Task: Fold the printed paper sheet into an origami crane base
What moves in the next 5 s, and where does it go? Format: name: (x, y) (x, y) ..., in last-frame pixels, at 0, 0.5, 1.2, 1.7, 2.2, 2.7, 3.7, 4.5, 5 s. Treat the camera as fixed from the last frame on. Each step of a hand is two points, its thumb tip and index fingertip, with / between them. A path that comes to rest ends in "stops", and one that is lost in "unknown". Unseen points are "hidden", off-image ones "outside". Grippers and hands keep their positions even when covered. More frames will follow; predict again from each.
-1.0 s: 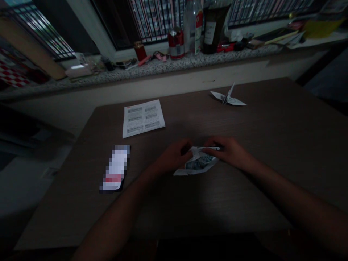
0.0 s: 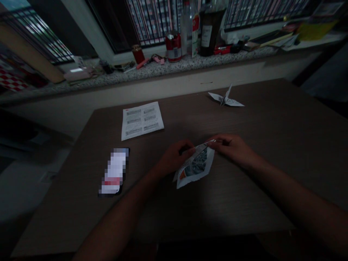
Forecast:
partly folded printed origami paper: (195, 164) (196, 167) (196, 175) (195, 176) (199, 156) (200, 167) (204, 151) (211, 162) (210, 163)
left hand: (196, 150)/(194, 152) (196, 150)/(196, 152) (201, 153)/(198, 154) (201, 154)/(197, 157) (194, 149)/(191, 148) (198, 155)/(196, 155) (190, 150)/(190, 147) (190, 143)/(188, 143) (189, 141)/(187, 144)
right hand: (207, 144)/(205, 145) (207, 144)/(208, 144) (204, 146)/(205, 148) (204, 145)/(206, 153) (213, 133)/(213, 140) (206, 153)/(206, 155) (211, 147)/(211, 148) (204, 153)/(203, 156) (203, 154)/(203, 155)

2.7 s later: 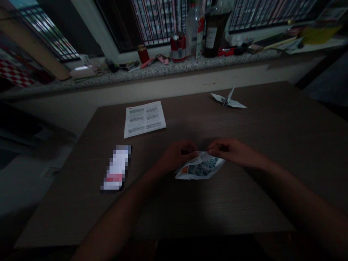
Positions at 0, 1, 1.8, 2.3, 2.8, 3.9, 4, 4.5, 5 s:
partly folded printed origami paper: (201, 166) (205, 151) (212, 161) (211, 162) (213, 164) (215, 166) (215, 167) (216, 169) (211, 164)
left hand: (199, 155)/(197, 154) (191, 149)/(191, 146) (192, 143)/(190, 142) (191, 140)/(188, 143) (195, 148)/(194, 147) (197, 154)/(200, 155) (197, 155)/(199, 155) (199, 157)/(199, 158) (194, 152)/(195, 155)
right hand: (208, 152)/(208, 155) (212, 147)/(212, 148) (205, 153)/(204, 156) (205, 154)/(204, 155) (204, 155)/(205, 158) (206, 157)/(206, 160) (205, 158)/(206, 160) (207, 157)/(209, 165) (209, 153)/(213, 160)

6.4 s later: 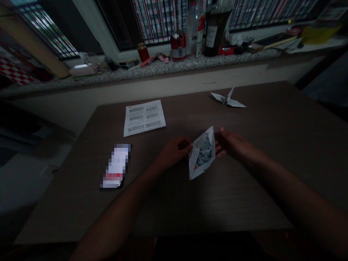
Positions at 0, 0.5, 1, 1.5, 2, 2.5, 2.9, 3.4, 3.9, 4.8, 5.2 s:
partly folded printed origami paper: (202, 152) (200, 147) (200, 149) (201, 160) (200, 154) (200, 155) (201, 156) (201, 156) (202, 156) (204, 155) (206, 155)
left hand: (194, 147)/(192, 148) (191, 145)/(187, 145) (190, 147)/(187, 131) (189, 145)/(190, 140) (186, 147)/(185, 147) (187, 150)/(189, 149) (191, 152)/(194, 151) (194, 158)/(194, 153) (194, 157)/(199, 149) stops
right hand: (217, 129)/(208, 143) (205, 146)/(203, 145) (207, 147)/(203, 149) (203, 150)/(202, 153) (203, 150)/(196, 144) (208, 148)/(200, 147) (206, 150)/(198, 147) (208, 153)/(200, 149) (210, 154)/(204, 149) (218, 150)/(214, 146) (222, 151)/(215, 146)

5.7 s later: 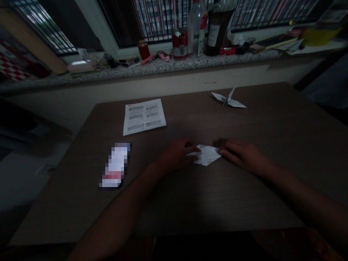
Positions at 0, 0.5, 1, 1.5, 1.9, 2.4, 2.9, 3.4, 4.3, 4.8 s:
partly folded printed origami paper: (206, 154) (206, 154) (204, 155) (202, 154) (203, 156) (203, 158) (203, 154) (203, 154) (202, 158) (201, 163)
left hand: (197, 158)/(201, 152) (196, 157)/(201, 152) (195, 157)/(200, 150) (199, 148)/(198, 147) (198, 151)/(198, 151) (199, 148)/(197, 150) (197, 144)/(195, 147) (197, 145)/(196, 149) (198, 148)/(196, 151) (202, 151)/(200, 152)

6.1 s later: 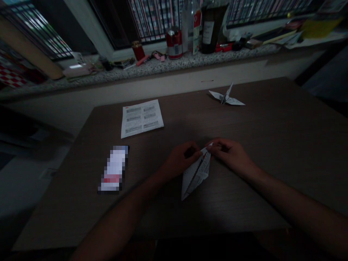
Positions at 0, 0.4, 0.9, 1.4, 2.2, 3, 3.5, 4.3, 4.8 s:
partly folded printed origami paper: (197, 171) (197, 173) (196, 177) (202, 159) (203, 154) (204, 150) (203, 153) (199, 156) (204, 153)
left hand: (202, 153)/(199, 154) (202, 156)/(199, 156) (205, 155)/(201, 157) (199, 149)/(198, 150) (199, 150)/(197, 149) (199, 152)/(200, 151) (201, 152)/(202, 152) (195, 151)/(197, 150) (200, 155)/(201, 152)
right hand: (206, 148)/(206, 149) (207, 145)/(206, 151) (204, 151)/(205, 153) (215, 135)/(215, 139) (211, 146)/(210, 149) (207, 153)/(206, 147) (210, 154)/(207, 153) (210, 158)/(206, 157) (208, 154)/(209, 152)

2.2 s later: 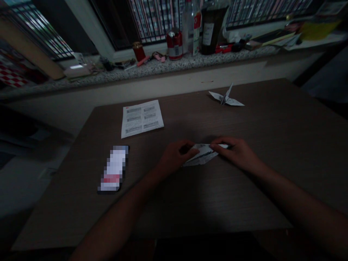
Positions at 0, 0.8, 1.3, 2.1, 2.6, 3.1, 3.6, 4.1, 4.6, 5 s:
partly folded printed origami paper: (202, 154) (204, 150) (203, 153) (199, 156) (204, 153) (204, 154) (204, 156) (208, 164) (208, 155) (207, 153)
left hand: (199, 150)/(196, 149) (199, 152)/(199, 151) (200, 152)/(201, 152) (195, 151)/(197, 150) (200, 155)/(200, 151) (202, 154)/(201, 155) (199, 151)/(199, 151) (199, 153)/(198, 155) (187, 142)/(189, 141) (197, 162)/(201, 153)
right hand: (210, 146)/(210, 149) (207, 153)/(205, 147) (209, 154)/(206, 153) (209, 158)/(206, 157) (208, 154)/(209, 152) (207, 155)/(207, 153) (207, 151)/(206, 151) (206, 153)/(206, 156) (208, 146)/(208, 149) (208, 144)/(209, 145)

